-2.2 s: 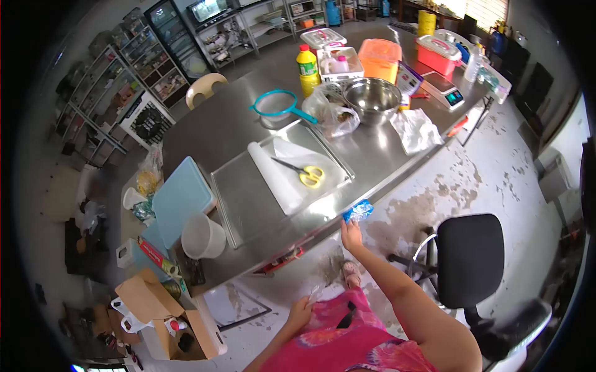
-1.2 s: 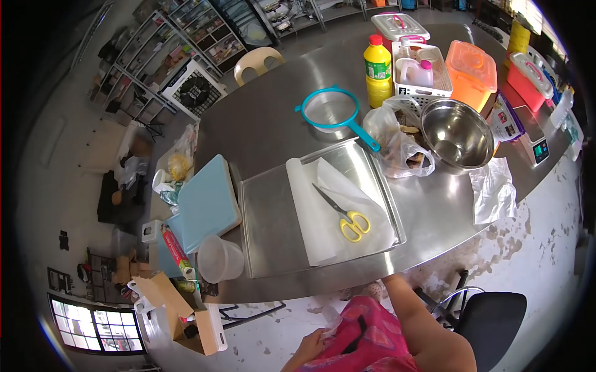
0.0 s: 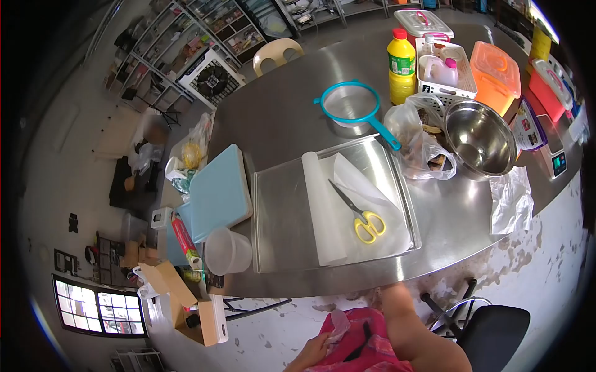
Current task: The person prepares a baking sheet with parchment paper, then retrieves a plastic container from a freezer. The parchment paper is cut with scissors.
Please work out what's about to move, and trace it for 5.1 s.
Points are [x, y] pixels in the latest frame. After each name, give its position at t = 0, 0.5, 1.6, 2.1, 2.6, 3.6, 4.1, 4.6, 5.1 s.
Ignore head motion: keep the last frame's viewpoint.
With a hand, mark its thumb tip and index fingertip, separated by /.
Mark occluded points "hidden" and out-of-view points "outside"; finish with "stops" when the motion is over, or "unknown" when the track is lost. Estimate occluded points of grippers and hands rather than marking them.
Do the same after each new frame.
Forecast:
clear plastic glove: [338, 325] [338, 321] [319, 296] [326, 283] [320, 282] [253, 252] [245, 234] [229, 208] [249, 226]
left hand: [330, 342]/[332, 334] [330, 339]/[332, 330] [313, 303]/[307, 286] [324, 283]/[321, 266] [320, 291]/[316, 274] [250, 268]/[245, 239] [230, 233]/[230, 222] [244, 239]/[233, 220] [264, 255]/[253, 215]

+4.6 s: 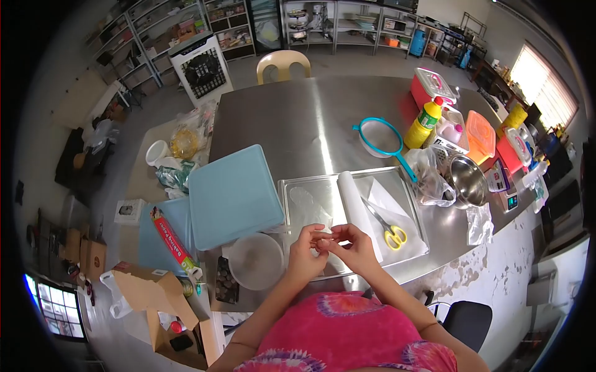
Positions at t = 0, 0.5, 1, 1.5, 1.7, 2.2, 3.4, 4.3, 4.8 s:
clear plastic glove: [312, 214] [329, 233] [354, 244] [352, 246] [352, 248] [354, 249] [354, 255] [352, 253] [340, 222]
left hand: [328, 246]/[322, 226] [360, 258]/[345, 222] [353, 235]/[352, 226] [350, 230]/[348, 227] [351, 230]/[348, 223] [354, 234]/[350, 226] [355, 232]/[352, 228] [357, 233]/[353, 229] [374, 245]/[366, 230]
right hand: [330, 238]/[334, 232] [350, 237]/[347, 227] [363, 228]/[362, 221] [358, 232]/[361, 227] [359, 233]/[359, 228] [358, 238]/[360, 232] [360, 240]/[363, 232] [361, 241]/[363, 238] [362, 232]/[364, 233]

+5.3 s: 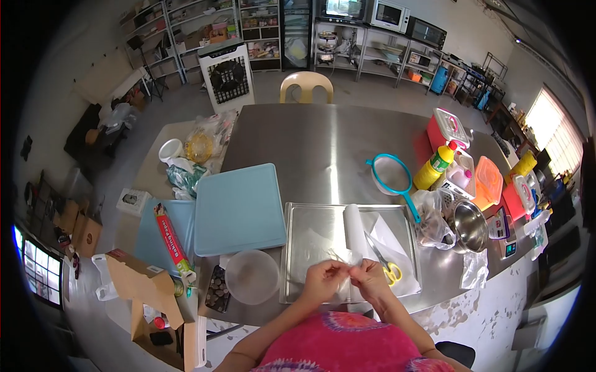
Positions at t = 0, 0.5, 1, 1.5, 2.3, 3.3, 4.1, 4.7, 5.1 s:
parchment paper sheet: [376, 246] [376, 246] [376, 246] [376, 246] [376, 246] [376, 246] [376, 246] [370, 257] [347, 254]
clear plastic glove: [335, 262] [339, 265] [354, 249] [350, 254] [373, 239] [421, 248] [431, 246] hidden hidden
left hand: [347, 269]/[347, 268] [323, 270]/[327, 270] [335, 275]/[352, 248] [351, 282]/[371, 256] [372, 282]/[397, 261] [402, 307]/[431, 301] [392, 287]/[392, 287] [360, 285]/[355, 273] [312, 271]/[302, 254]
right hand: [351, 268]/[363, 275] [360, 260]/[369, 269] [351, 270]/[350, 265] [377, 240]/[348, 242] [403, 204]/[361, 198] [463, 236]/[435, 205] [472, 243]/[449, 207] [382, 272]/[390, 258] [387, 260]/[399, 247]

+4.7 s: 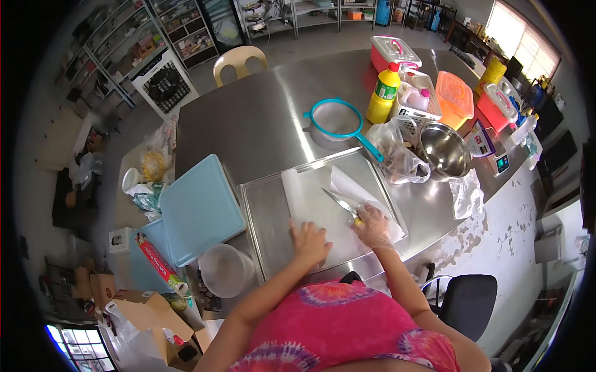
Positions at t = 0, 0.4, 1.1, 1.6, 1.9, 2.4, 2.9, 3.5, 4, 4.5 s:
yellow-handled scissors: [352, 212] [353, 206] [356, 203] [356, 203] [356, 203] [361, 202] [370, 204] [400, 240] [406, 262] [403, 248]
parchment paper sheet: [335, 214] [311, 218] [317, 217] [313, 217] [317, 212] [325, 212] [323, 210] [330, 209] [342, 206] [345, 200]
left hand: [331, 248]/[324, 236] [279, 246]/[264, 233] [269, 248]/[261, 230] [267, 246]/[258, 231] [268, 242]/[263, 228] [318, 228]/[309, 208] [316, 229]/[308, 210] [367, 237]/[371, 220] [382, 239]/[385, 220] [381, 238]/[382, 218]
right hand: [353, 226]/[358, 209] [355, 212]/[365, 194] [355, 176]/[360, 162] [358, 159]/[356, 149] [349, 190]/[353, 179] [363, 220]/[365, 208] [370, 218]/[373, 207] [395, 250]/[404, 238] [398, 275]/[415, 260] [399, 260]/[407, 249]

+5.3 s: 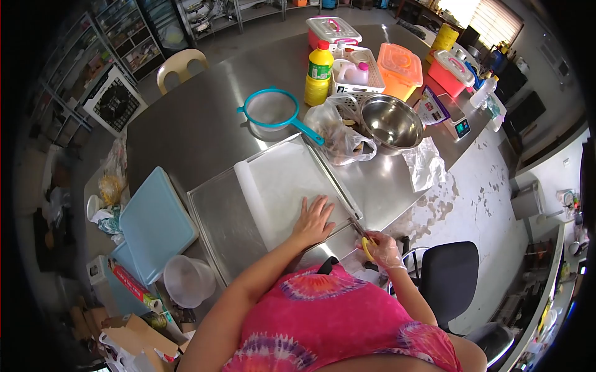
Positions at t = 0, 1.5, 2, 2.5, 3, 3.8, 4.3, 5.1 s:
yellow-handled scissors: [362, 235] [351, 221] [342, 213] [313, 185] [311, 180] [329, 186] [369, 191] [379, 188]
parchment paper sheet: [289, 192] [288, 192] [286, 197] [275, 204] [275, 204] [276, 201] [282, 199] [276, 203]
left hand: [333, 225]/[331, 204] [333, 224]/[330, 204] [326, 229]/[320, 206] [323, 234]/[317, 212] [322, 233]/[317, 211] stops
right hand: [359, 246]/[367, 234] [347, 231]/[357, 220] [340, 223]/[352, 213] [313, 194]/[326, 185] [310, 192]/[323, 184] [332, 193]/[341, 183] [374, 203]/[374, 194] [301, 156]/[301, 152]

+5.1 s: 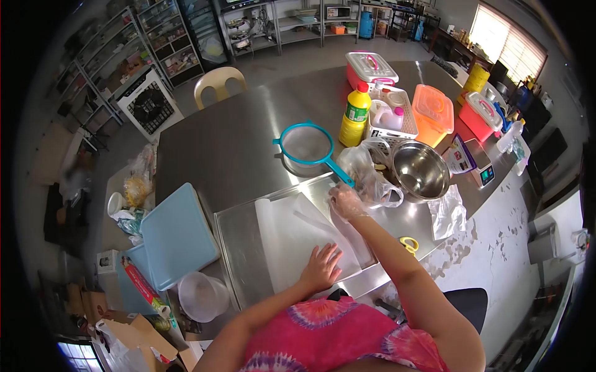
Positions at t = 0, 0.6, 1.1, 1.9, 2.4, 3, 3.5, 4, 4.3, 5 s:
parchment paper sheet: [301, 239] [302, 237] [301, 239] [301, 238] [302, 237] [302, 239] [302, 240] [289, 244] [290, 246] hidden
left hand: [339, 269]/[340, 252] [339, 268]/[340, 252] [339, 268]/[340, 252] [339, 268]/[340, 252] [339, 268]/[340, 252] [339, 268]/[340, 253] [337, 266]/[337, 252] [257, 255]/[240, 244] [264, 266]/[248, 253] unknown
right hand: [331, 197]/[331, 193] [332, 189]/[334, 189] [381, 148]/[381, 146] [329, 196]/[327, 195] [330, 186]/[331, 185] [377, 141]/[381, 149] [327, 231]/[327, 218] [334, 209]/[336, 209] [340, 213]/[345, 212] [345, 209]/[347, 209]

